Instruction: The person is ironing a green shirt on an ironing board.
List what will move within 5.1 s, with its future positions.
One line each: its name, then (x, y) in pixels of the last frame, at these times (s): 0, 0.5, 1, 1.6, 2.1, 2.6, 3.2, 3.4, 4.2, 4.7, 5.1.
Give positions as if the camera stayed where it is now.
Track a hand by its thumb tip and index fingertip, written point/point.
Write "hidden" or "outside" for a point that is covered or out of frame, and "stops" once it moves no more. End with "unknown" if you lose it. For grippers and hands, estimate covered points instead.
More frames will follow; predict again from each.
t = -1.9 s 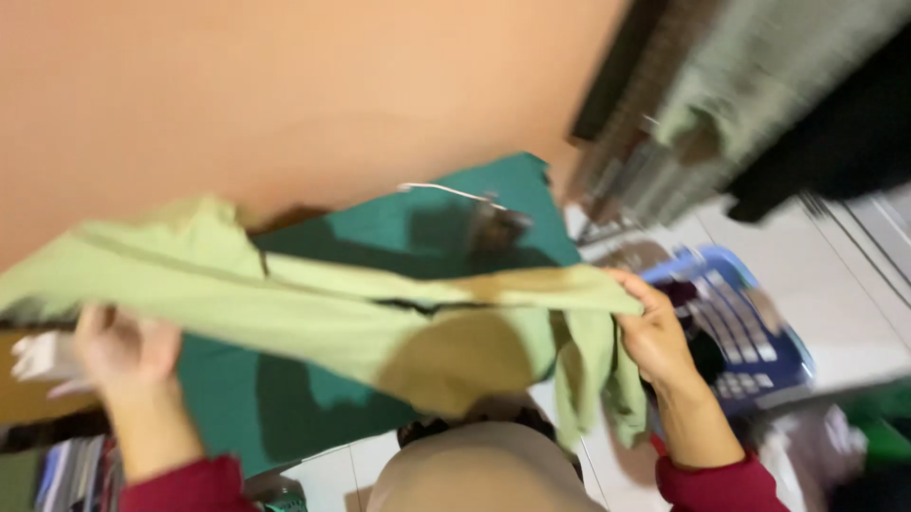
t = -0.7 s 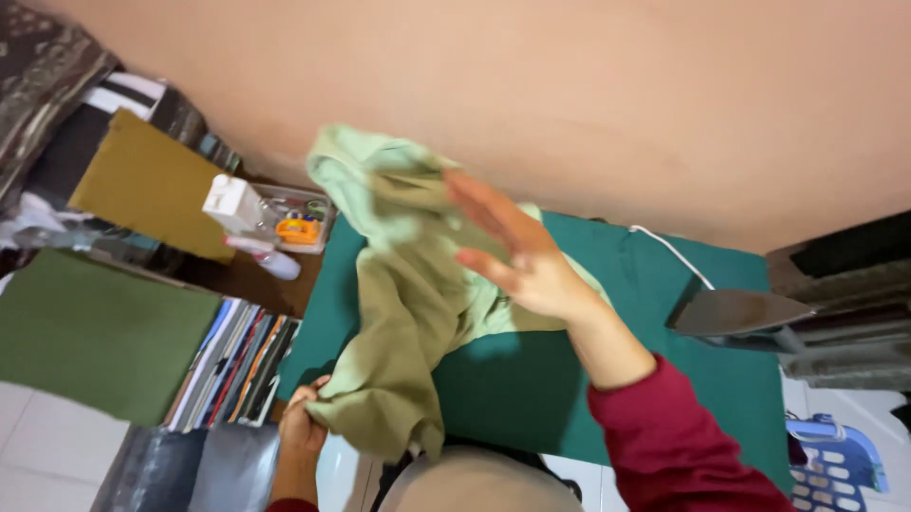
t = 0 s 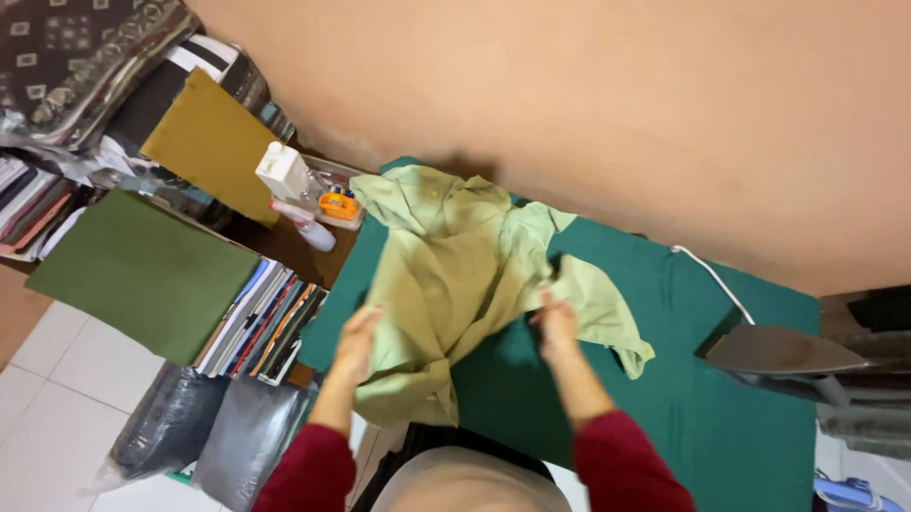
light green shirt: (455, 277) (501, 298) (509, 307) (517, 356) (518, 338) (515, 330) (514, 336) (513, 341) (521, 324) (521, 335) (520, 343)
left hand: (376, 310)/(382, 304) (397, 321)/(383, 315) (413, 340)/(414, 353) (384, 445)/(377, 432) (488, 330)/(495, 308) (535, 269)/(544, 253) (532, 275)/(533, 275) (530, 277)/(533, 276) (526, 360)/(526, 349) (519, 365)/(523, 363) (500, 352)/(499, 352)
right hand: (547, 289)/(546, 309) (649, 250)/(666, 242) (614, 355)/(613, 356) (640, 481)/(663, 484) (554, 277)/(553, 274) (546, 279)/(547, 275) (545, 286)/(542, 285) (543, 292)/(541, 290) (534, 353)/(541, 351) (532, 373)/(529, 370) (550, 386)/(549, 386)

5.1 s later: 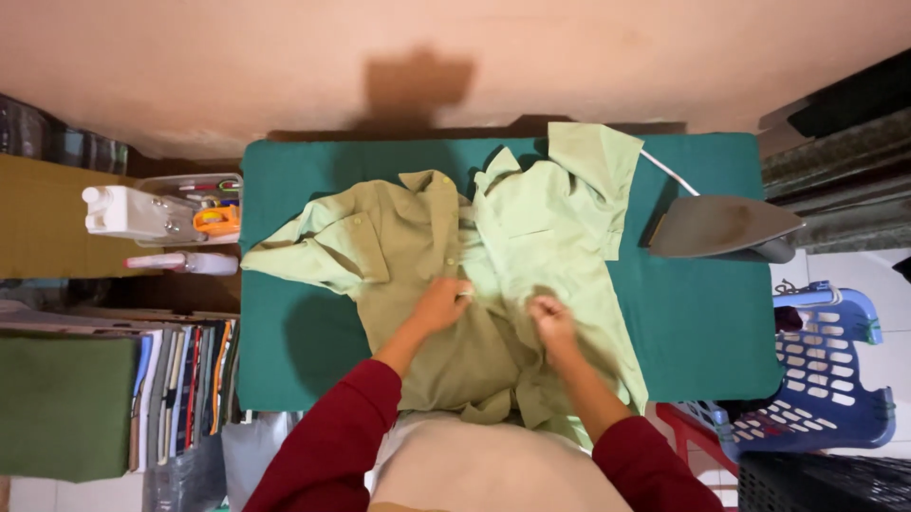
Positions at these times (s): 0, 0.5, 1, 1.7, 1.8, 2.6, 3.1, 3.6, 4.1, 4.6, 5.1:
light green shirt: (487, 277) (487, 279) (488, 290) (482, 280) (482, 282) (498, 289) (529, 294) outside (455, 257) (448, 264) (457, 233)
left hand: (468, 299)/(468, 298) (510, 398)/(509, 391) (512, 404)/(512, 399) (445, 405)/(441, 409) (416, 441)/(418, 442) (430, 277)/(424, 262) (404, 251)/(408, 226) unknown
right hand: (533, 305)/(532, 305) (570, 320)/(571, 326) (529, 402)/(531, 403) (599, 374)/(595, 368) (644, 394)/(643, 394) (563, 266)/(563, 249) (670, 193)/(656, 179) unknown

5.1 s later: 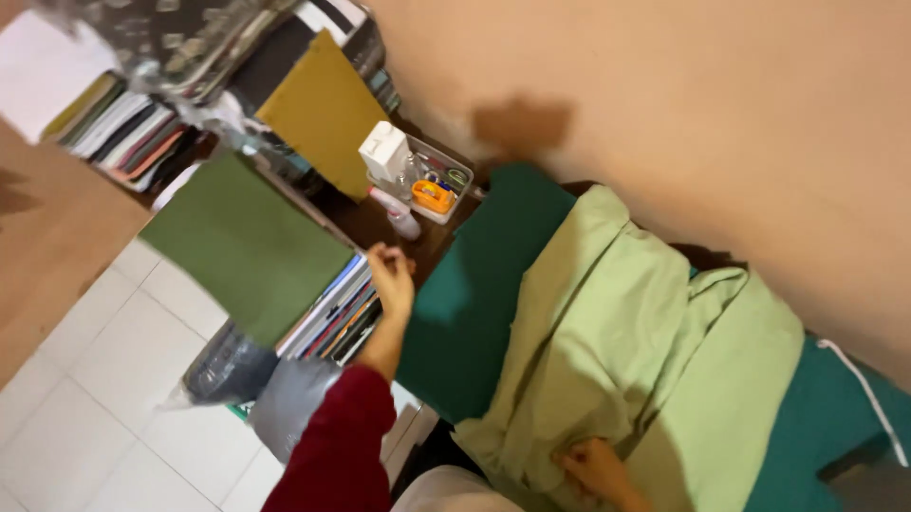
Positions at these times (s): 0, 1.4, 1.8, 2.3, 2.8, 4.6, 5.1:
light green shirt: (633, 363) (625, 377) (625, 377) (601, 358) (613, 376) (570, 380) (608, 385)
pink and white spray bottle: (397, 215) outside outside outside (722, 487) outside outside
left hand: (398, 255)/(384, 248) outside/(588, 506) (554, 508)/(547, 494) (489, 437)/(464, 427) (515, 510)/(518, 484) (377, 401)/(387, 386) unknown
right hand: (555, 458)/(571, 478) outside/(589, 476) outside outside (678, 441)/(679, 429) outside outside

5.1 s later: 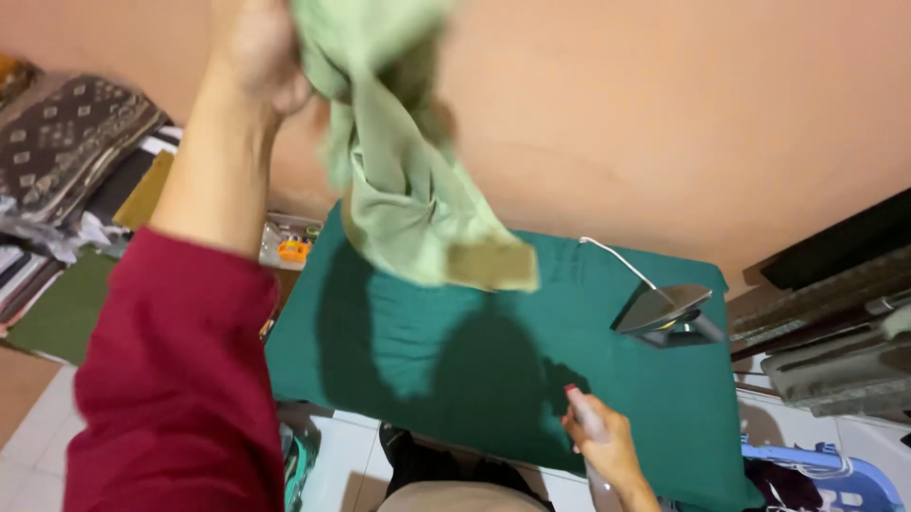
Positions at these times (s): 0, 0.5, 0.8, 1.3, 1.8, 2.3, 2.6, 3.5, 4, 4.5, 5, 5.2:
light green shirt: (434, 336) (453, 319) (442, 316) (438, 329) (443, 322) (440, 315) (439, 311) (373, 267) (373, 267) (373, 267) (385, 274) (382, 282)
pink and white spray bottle: (591, 434) (614, 457) (511, 411) (510, 315) (553, 432) (486, 352) (476, 310) (286, 309) (223, 279) (234, 288) (243, 268) (243, 268)
right hand: (564, 420)/(564, 403) (581, 450)/(579, 430) (486, 405)/(474, 381) (478, 294)/(481, 288) (519, 416)/(513, 401) (456, 343)/(456, 329) (446, 291)/(449, 283) (264, 320)/(262, 273) (273, 362)/(275, 338) (308, 368)/(311, 351) (356, 270)/(346, 262) (384, 276)/(377, 266)

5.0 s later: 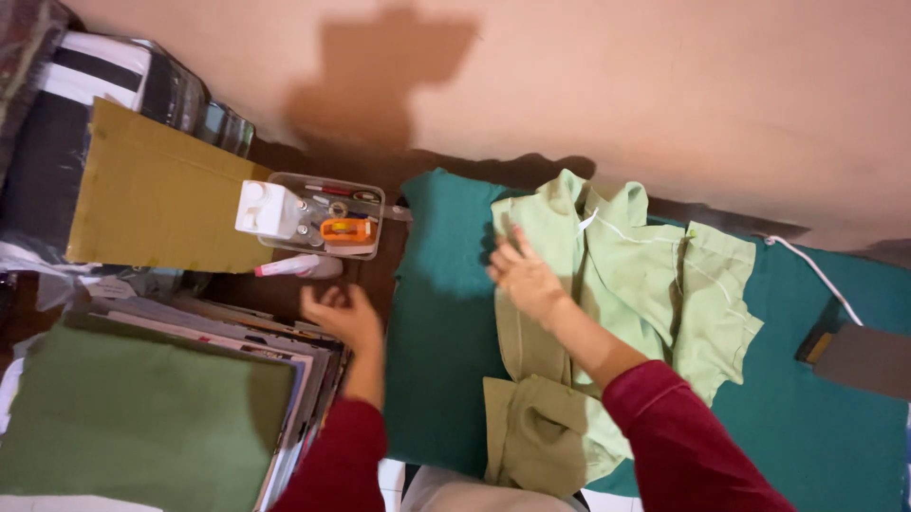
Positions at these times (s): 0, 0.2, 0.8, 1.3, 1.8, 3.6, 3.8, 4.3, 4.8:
light green shirt: (612, 320) (615, 336) (693, 379) (679, 376) (618, 372) outside (637, 437) (571, 335) (560, 333)
left hand: (355, 286)/(310, 284) (462, 332)/(428, 306) (577, 489)/(580, 431) (548, 434)/(559, 416) outside/(451, 471) outside (514, 367)/(495, 358) (515, 228)/(495, 217) (601, 388)/(611, 374)
right hand: (514, 279)/(495, 265) (570, 296)/(560, 283) (683, 451)/(694, 440) (736, 296)/(743, 285) (823, 436)/(842, 419) outside outside (862, 395)/(865, 392) (842, 422)/(853, 416)

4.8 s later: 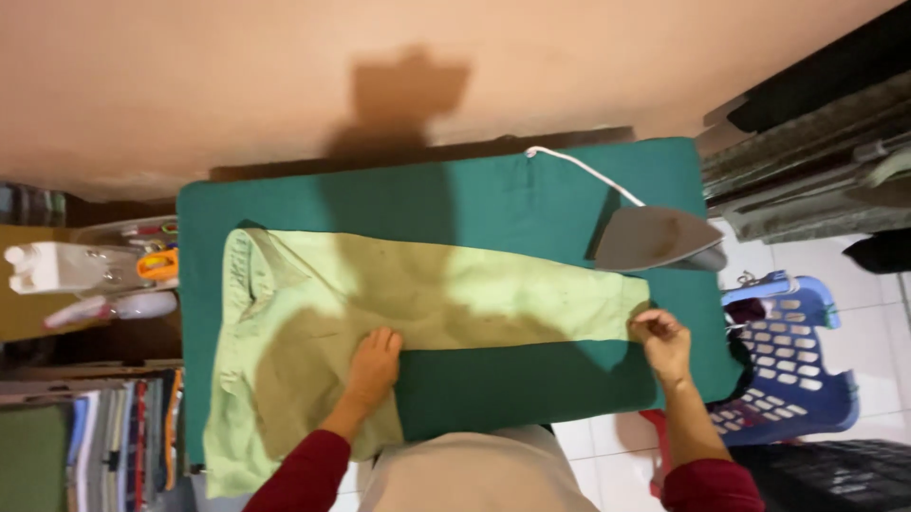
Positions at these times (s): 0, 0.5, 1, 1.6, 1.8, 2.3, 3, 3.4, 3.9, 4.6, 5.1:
light green shirt: (342, 320) (346, 327) (339, 338) stops
clothes iron with white cord: (656, 240) (656, 240) (636, 272) (611, 310) (595, 307) (563, 295) (553, 325) (516, 330) (483, 281) (478, 305) (478, 259)
left hand: (395, 358)/(398, 342) (527, 345)/(528, 304) (547, 312)/(545, 280) (517, 277)/(513, 267) (518, 271)/(513, 265) (461, 266)/(471, 262) (426, 378)/(413, 373) (410, 366)/(408, 368) (406, 365)/(406, 367) (387, 353)/(365, 322) (325, 292)/(312, 265)
right hand: (632, 324)/(638, 316) (657, 282)/(693, 253) (654, 278)/(657, 263) (588, 319)/(613, 307) (570, 313)/(596, 301) (537, 299)/(562, 284) (525, 336)/(548, 320) (493, 348)/(508, 323) (452, 296)/(475, 275) (449, 314)/(474, 296) (451, 265)/(482, 249)

